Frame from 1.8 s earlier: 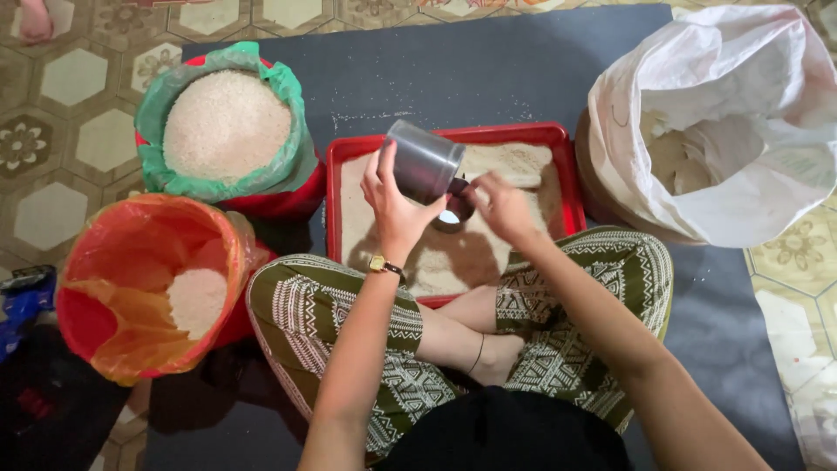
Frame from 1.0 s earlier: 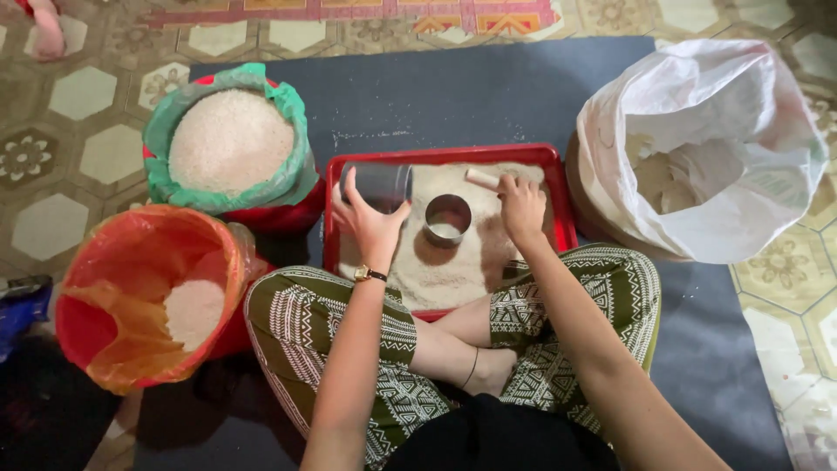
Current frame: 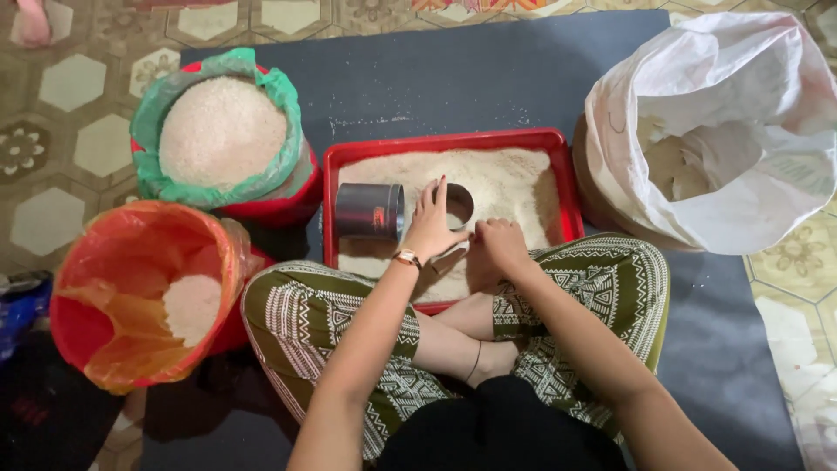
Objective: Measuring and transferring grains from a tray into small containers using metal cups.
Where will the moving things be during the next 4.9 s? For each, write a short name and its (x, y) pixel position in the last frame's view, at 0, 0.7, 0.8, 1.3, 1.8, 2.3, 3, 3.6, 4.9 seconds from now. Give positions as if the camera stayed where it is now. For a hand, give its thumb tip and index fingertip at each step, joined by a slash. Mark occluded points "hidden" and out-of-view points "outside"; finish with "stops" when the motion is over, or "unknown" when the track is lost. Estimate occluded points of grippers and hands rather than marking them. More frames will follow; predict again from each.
dark grey cup with printed label: (369, 211) (369, 211) (369, 211) (369, 211) (369, 211) (369, 211) (375, 204) (404, 183) (435, 163)
shiny steel measuring cup: (454, 207) (379, 154) (323, 155) (142, 234) (149, 231) (443, 204) (500, 177) (478, 191) (470, 197)
short white leveling tube: (460, 239) (456, 254) (453, 255) (451, 250) (447, 253) (455, 250) stops
left hand: (469, 235)/(444, 176) (411, 170)/(328, 139) (348, 159)/(264, 155) (80, 272)/(118, 245) (84, 266)/(113, 250) (472, 200)/(418, 163) (407, 200)/(339, 169) (436, 201)/(381, 154) (462, 196)/(419, 140)
right hand: (481, 237)/(477, 228) (469, 250)/(476, 245) (468, 251)/(475, 245) (467, 249)/(473, 243) (465, 249)/(473, 243) (484, 200)/(483, 180) (501, 191)/(503, 193) (484, 200)/(486, 204) (459, 225)/(463, 208)

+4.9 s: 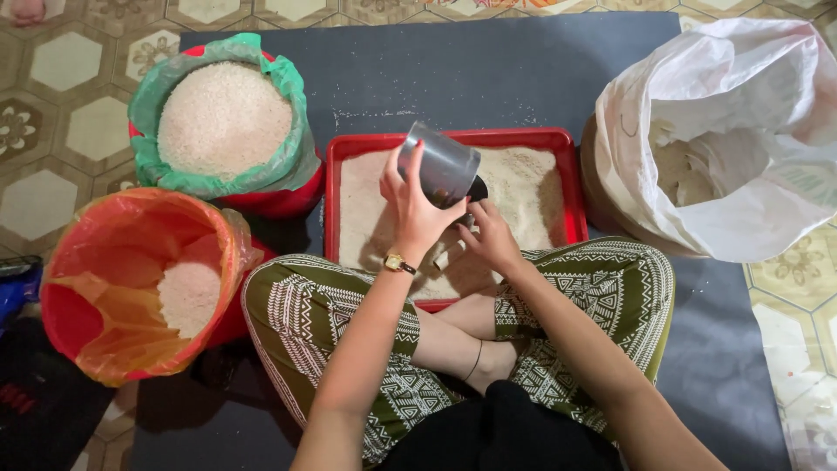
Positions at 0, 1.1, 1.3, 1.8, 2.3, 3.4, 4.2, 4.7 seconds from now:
dark grey cup with printed label: (439, 164) (425, 146) (384, 167) (378, 203) (372, 203) (378, 231) stops
shiny steel measuring cup: (472, 199) (453, 201) (453, 201) (453, 201) (453, 201) (240, 296) (89, 324) (250, 221)
short white leveling tube: (449, 255) (454, 251) (457, 255) (452, 179) (445, 223) (465, 255) stops
left hand: (465, 198)/(423, 140) (450, 187)/(419, 141) (408, 175)/(357, 138) (408, 184)/(370, 175) (424, 168)/(402, 152) (282, 320)/(189, 305) (142, 304)/(118, 290) (277, 205)/(292, 187)
right hand: (459, 227)/(464, 210) (477, 242)/(473, 231) (470, 240)/(467, 237) (466, 192)/(468, 178) (464, 223)/(456, 208) (460, 271)/(456, 237) (457, 269)/(458, 247) (457, 270)/(455, 246)

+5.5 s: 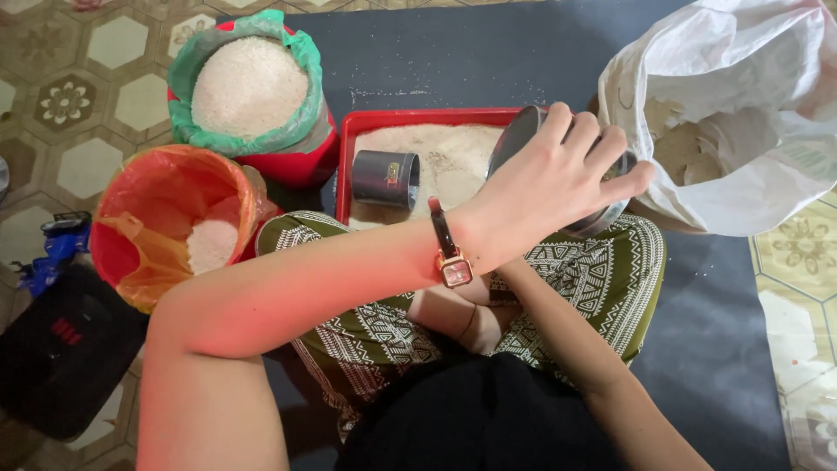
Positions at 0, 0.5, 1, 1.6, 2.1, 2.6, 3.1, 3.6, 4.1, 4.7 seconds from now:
dark grey cup with printed label: (385, 179) (385, 179) (385, 179) (389, 168) (424, 141) (402, 138) (402, 126) (441, 129) (425, 126) (391, 168)
shiny steel measuring cup: (556, 170) (505, 163) (462, 200) (498, 146) (490, 158) (472, 137) (451, 170) (459, 172) stops
short white leveling tube: hidden hidden (452, 209) (452, 209) (452, 209) (452, 209) (470, 183) (485, 161) (497, 143) (451, 161)
left hand: (579, 157)/(638, 147) (490, 178)/(553, 139) (463, 219)/(479, 165) (423, 179)/(373, 139) (453, 171)/(421, 115) (409, 140)/(358, 148) (429, 146)/(366, 113) (462, 170)/(434, 119) (454, 161)/(413, 113) (417, 164)/(364, 142)
right hand: (471, 225)/(475, 210) (478, 208)/(479, 195) (465, 205)/(462, 210) (497, 154)/(500, 160) (499, 160)/(501, 166) (484, 151)/(480, 146) (459, 198)/(461, 184) (462, 216)/(483, 203) (515, 176)/(520, 160) (485, 168)/(478, 158)

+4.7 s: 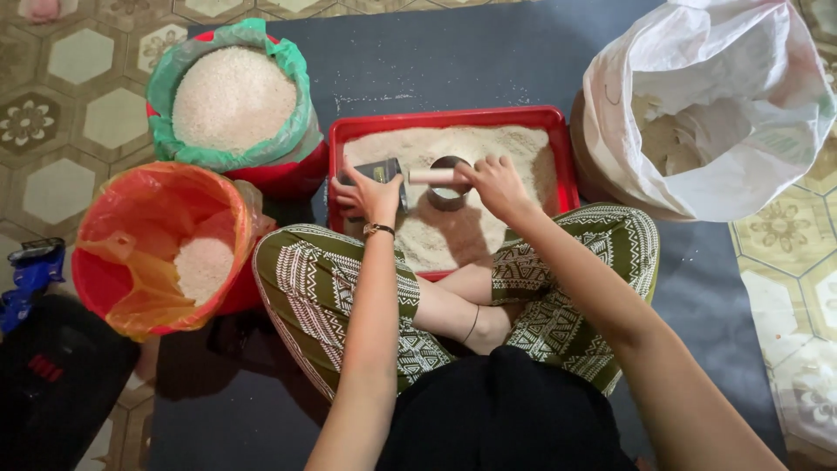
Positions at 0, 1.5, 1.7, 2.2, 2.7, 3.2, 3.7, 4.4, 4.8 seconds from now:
dark grey cup with printed label: (377, 183) (364, 189) (364, 189) (364, 189) (364, 189) (364, 189) (375, 179) (417, 178) (394, 160)
shiny steel measuring cup: (449, 184) (112, 373) (119, 346) (164, 275) (255, 193) (457, 205) (485, 193) (474, 194) (465, 196)
short white leveling tube: (442, 177) (475, 223) (474, 223) (472, 224) (490, 206) (489, 163) stops
left hand: (402, 176)/(347, 157) (145, 361)/(31, 381) (160, 328)/(57, 319) (189, 308)/(149, 260) (281, 223)/(235, 138) (466, 228)/(466, 167) (406, 180)/(346, 156) (444, 194)/(390, 153) (398, 160)/(341, 168)
right hand: (470, 178)/(463, 168) (501, 219)/(496, 192) (501, 219)/(496, 193) (498, 214)/(492, 193) (462, 219)/(470, 213) (466, 224)/(461, 210) (479, 205)/(476, 200) (485, 195)/(480, 196) (465, 214)/(466, 213)

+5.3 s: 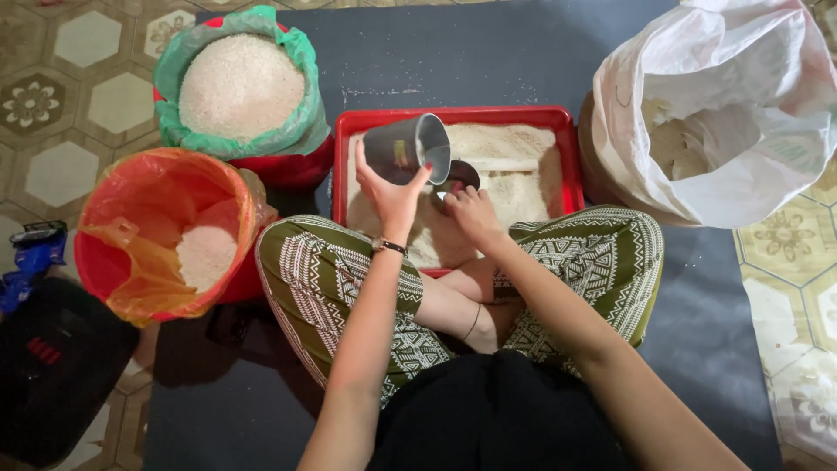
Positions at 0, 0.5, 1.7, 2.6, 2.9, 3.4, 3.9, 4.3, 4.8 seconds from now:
dark grey cup with printed label: (407, 149) (426, 141) (367, 176) (372, 204) stops
shiny steel measuring cup: (455, 184) (453, 193) (453, 193) (449, 187) (386, 182) (121, 346) (161, 270) (69, 235) (458, 207)
short white leveling tube: (498, 165) (484, 161) (467, 169) (468, 232) (470, 232) (474, 235) (470, 233) (472, 233) (518, 229)
left hand: (431, 167)/(361, 139) (451, 186)/(416, 133) (399, 178)/(335, 151) (460, 210)/(443, 201) (408, 198)/(363, 193) (160, 329)/(58, 343) (182, 305)/(152, 251) (125, 216)/(96, 187) (460, 237)/(482, 157)
right hand: (450, 206)/(450, 203) (493, 174)/(490, 154) (455, 172)/(455, 164) (478, 254)/(477, 223) (474, 240)/(479, 225) (475, 240)/(482, 227) (478, 235)/(480, 223) (477, 234)/(480, 222) (459, 225)/(464, 187)

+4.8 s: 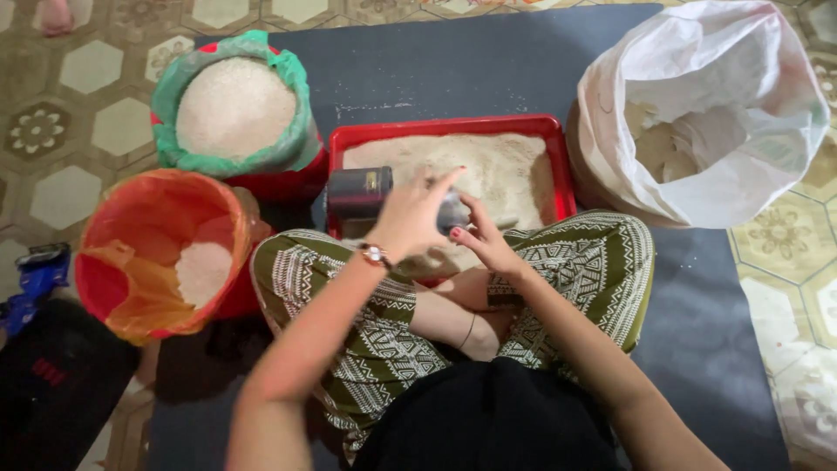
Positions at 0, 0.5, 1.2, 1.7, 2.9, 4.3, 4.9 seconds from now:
dark grey cup with printed label: (358, 192) (366, 184) (413, 170) (392, 151) (387, 149) (372, 194) (372, 194)
shiny steel measuring cup: (447, 211) (528, 171) (486, 165) (453, 193) (452, 190) (447, 186) (164, 338)
short white leveling tube: (507, 225) (507, 225) (507, 225) (507, 225) (454, 223) (470, 223) (457, 228)
left hand: (449, 239)/(467, 161) (396, 190)/(342, 166) (419, 165)/(370, 157) (390, 160)/(344, 164) (420, 170)/(359, 140) (451, 209)/(441, 201) (177, 349)/(73, 350)
right hand: (449, 228)/(453, 191) (525, 175)/(531, 174) (508, 171)/(503, 170) (451, 211)/(450, 211) (471, 238)/(466, 224) (465, 249)/(463, 233) (466, 247)/(465, 233)

